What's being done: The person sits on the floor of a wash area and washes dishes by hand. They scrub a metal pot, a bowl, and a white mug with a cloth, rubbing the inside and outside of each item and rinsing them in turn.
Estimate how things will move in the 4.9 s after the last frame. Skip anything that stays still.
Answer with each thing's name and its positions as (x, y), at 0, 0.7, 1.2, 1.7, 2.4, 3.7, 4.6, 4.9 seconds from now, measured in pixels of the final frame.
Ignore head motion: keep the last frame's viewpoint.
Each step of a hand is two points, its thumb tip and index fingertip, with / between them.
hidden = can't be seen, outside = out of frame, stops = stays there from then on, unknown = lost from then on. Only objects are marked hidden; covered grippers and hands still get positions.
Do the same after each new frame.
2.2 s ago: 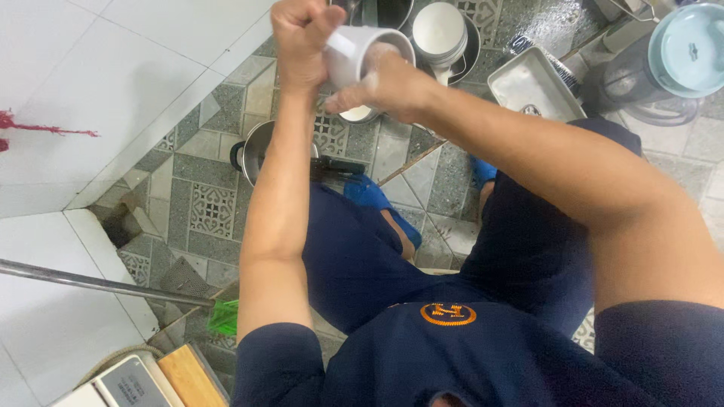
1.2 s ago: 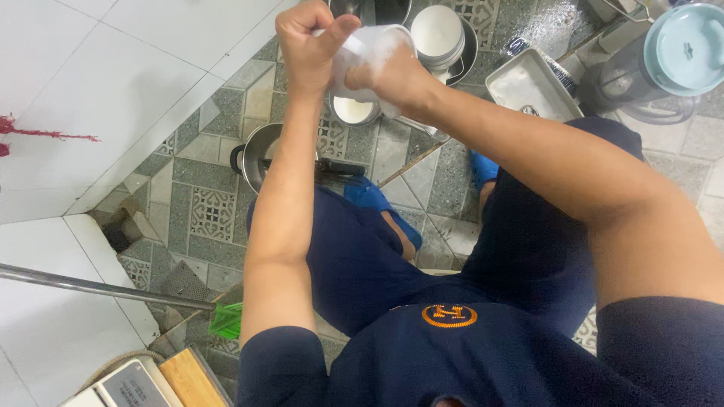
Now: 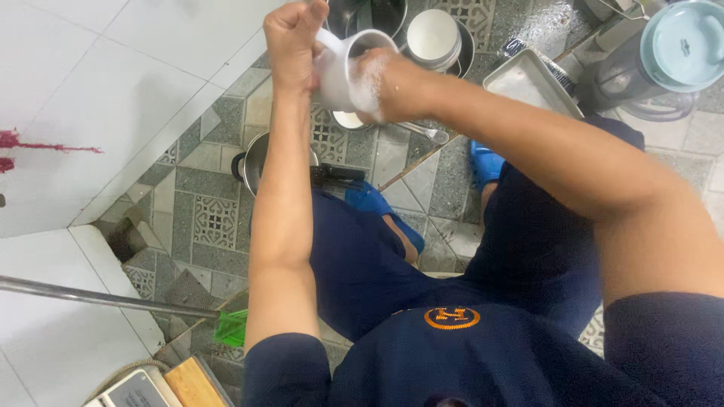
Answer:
white mug with colorful print: (353, 70) (357, 74) (366, 56) (364, 60) (368, 60) (350, 41) (329, 69) (345, 67)
soapy beige dishcloth: (364, 77) (372, 86) (370, 81) (369, 76) hidden hidden (336, 92) hidden
left hand: (318, 6)/(309, 41) (326, 8)/(315, 41) (350, 18)/(324, 44) outside/(323, 24) (348, 15)/(329, 45) (303, 1)/(302, 43) (260, 2)/(272, 52) outside/(305, 35)
right hand: (360, 117)/(357, 98) (370, 115)/(363, 105) (354, 85)/(348, 59) (376, 103)/(375, 98) (346, 89)/(340, 77) (346, 47)/(326, 18) (333, 103)/(320, 88) (353, 99)/(354, 93)

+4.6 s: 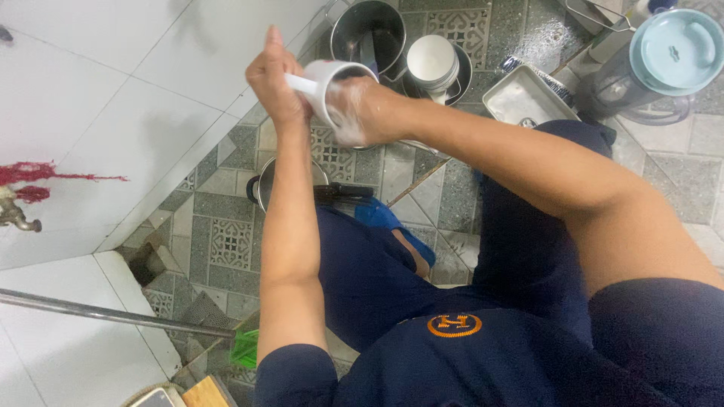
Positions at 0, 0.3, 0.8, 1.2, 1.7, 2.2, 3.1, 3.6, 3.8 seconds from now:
white mug with colorful print: (337, 93) (351, 90) (361, 73) (354, 101) (361, 110) (352, 86) (356, 120) (370, 97) (363, 100)
soapy beige dishcloth: (344, 113) hidden hidden hidden hidden (371, 94) hidden hidden hidden
left hand: (274, 38)/(285, 81) (322, 32)/(315, 64) (335, 40)/(322, 74) (326, 49)/(322, 76) (362, 56)/(342, 83) (316, 52)/(314, 84) (329, 55)/(323, 84) (340, 49)/(332, 85) (333, 50)/(329, 85)
right hand: (341, 123)/(329, 110) (360, 119)/(360, 113) (344, 95)/(340, 85) (375, 128)/(367, 124) (381, 136)/(377, 130) (355, 76)/(350, 66) (372, 150)/(355, 138) (349, 112)/(342, 101) (346, 122)/(339, 114)

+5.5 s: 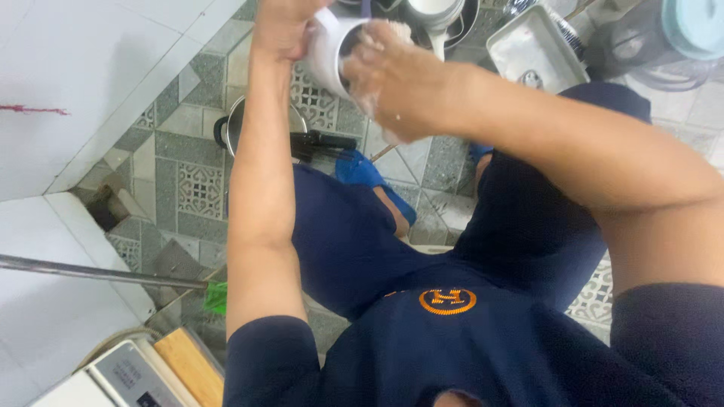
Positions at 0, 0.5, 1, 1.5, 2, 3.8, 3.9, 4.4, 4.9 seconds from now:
white mug with colorful print: (339, 54) (337, 42) (334, 28) (350, 8) (348, 19) (328, 40) (329, 34) (314, 20) (345, 49)
soapy beige dishcloth: (387, 36) (388, 20) (390, 5) (391, 0) outside outside (343, 54) (326, 11) hidden
right hand: (389, 108)/(370, 89) (355, 72)/(334, 52) (366, 44)/(355, 38) (328, 38)/(322, 25) (338, 41)/(316, 14) (354, 31)/(345, 13) (334, 65)/(321, 42) (361, 40)/(316, 23) (391, 53)/(358, 57)

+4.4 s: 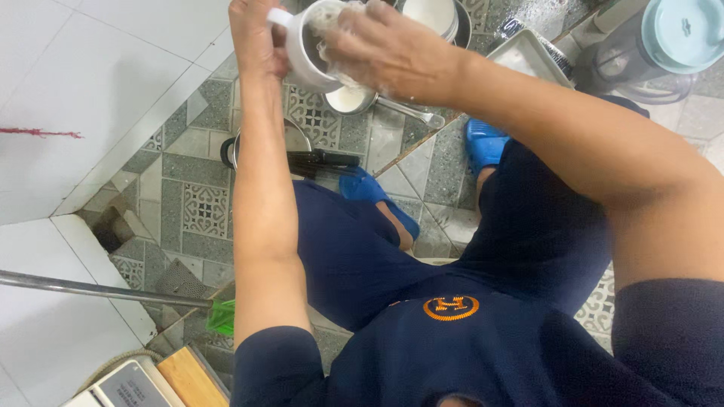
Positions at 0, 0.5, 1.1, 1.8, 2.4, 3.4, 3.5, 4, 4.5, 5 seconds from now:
white mug with colorful print: (319, 47) (349, 73) (353, 53) outside (346, 4) (347, 34) (340, 30) (332, 76) (316, 80) (301, 106)
soapy beige dishcloth: (333, 40) hidden hidden (403, 24) hidden hidden hidden (363, 63) (415, 23) (388, 45)
left hand: outside/(271, 12) (339, 12)/(315, 38) outside/(315, 27) (402, 75)/(356, 70) (386, 57)/(345, 58) (403, 97)/(374, 91) (399, 100)/(366, 97) (288, 46)/(284, 52) (220, 83)/(257, 65) (207, 89)/(248, 77)
right hand: (365, 64)/(323, 50) (392, 76)/(361, 80) (347, 83)/(337, 62) outside (358, 21)/outside (370, 15)/(359, 8) (370, 29)/(354, 7) (350, 98)/(349, 80) (456, 21)/(440, 10) (412, 68)/(398, 26)

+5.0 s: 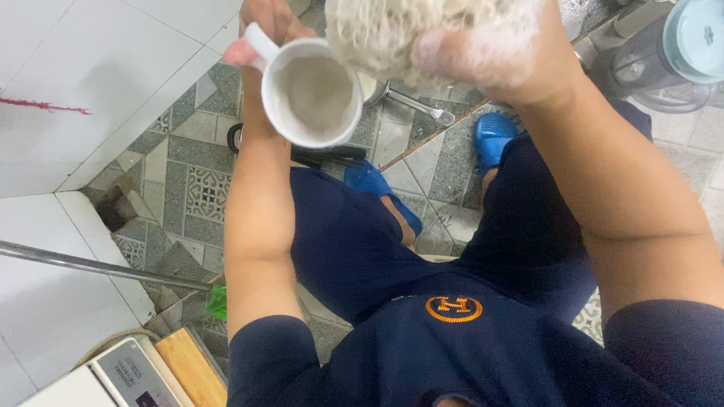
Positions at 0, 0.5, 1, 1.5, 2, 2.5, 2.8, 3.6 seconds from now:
white mug with colorful print: (312, 93) (312, 109) (340, 110) (365, 56) (387, 92) (393, 93) (375, 73) (367, 52)
soapy beige dishcloth: (407, 32) (368, 99) (369, 141) (391, 37) (397, 50) (403, 63) (406, 70) (397, 57)
left hand: (217, 70)/(260, 59) (236, 64)/(268, 60) (355, 76)/(328, 58) (357, 36)/(325, 30) (380, 31)/(371, 40) (404, 26)/(401, 35) (366, 9)/(365, 19) outside/(340, 2)
right hand: (431, 57)/(419, 13) (369, 133)/(352, 86) (343, 103)/(330, 101) (360, 33)/(341, 36) (431, 117)/(434, 117) (424, 84)/(411, 88) (409, 107)/(410, 98) (410, 75)/(398, 59)

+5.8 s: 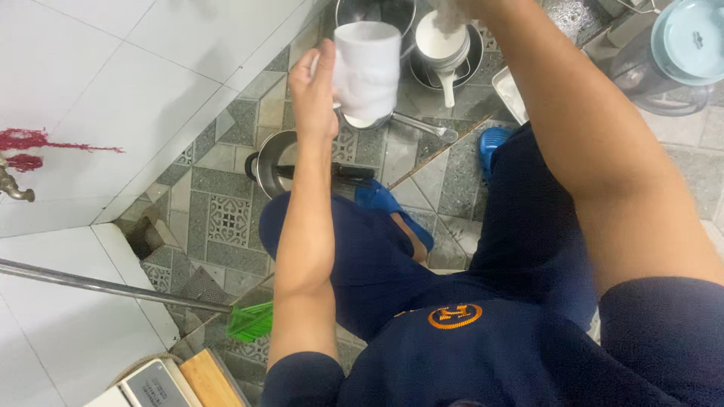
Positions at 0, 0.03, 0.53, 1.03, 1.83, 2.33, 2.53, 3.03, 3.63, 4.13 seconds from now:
white mug with colorful print: (366, 70) (363, 67) (333, 32) (322, 16) outside (385, 38) (391, 39) (379, 30) (356, 38) (355, 94)
soapy beige dishcloth: hidden hidden (337, 66) (372, 25) (399, 42) hidden hidden hidden (399, 57) hidden
left hand: (323, 45)/(335, 50) (318, 44)/(332, 50) (290, 25)/(312, 30) (266, 18)/(281, 37) (353, 47)/(346, 36) (394, 79)/(367, 63) (391, 79)/(369, 73) (381, 82)/(367, 84) (373, 85)/(353, 85) (358, 89)/(327, 88)

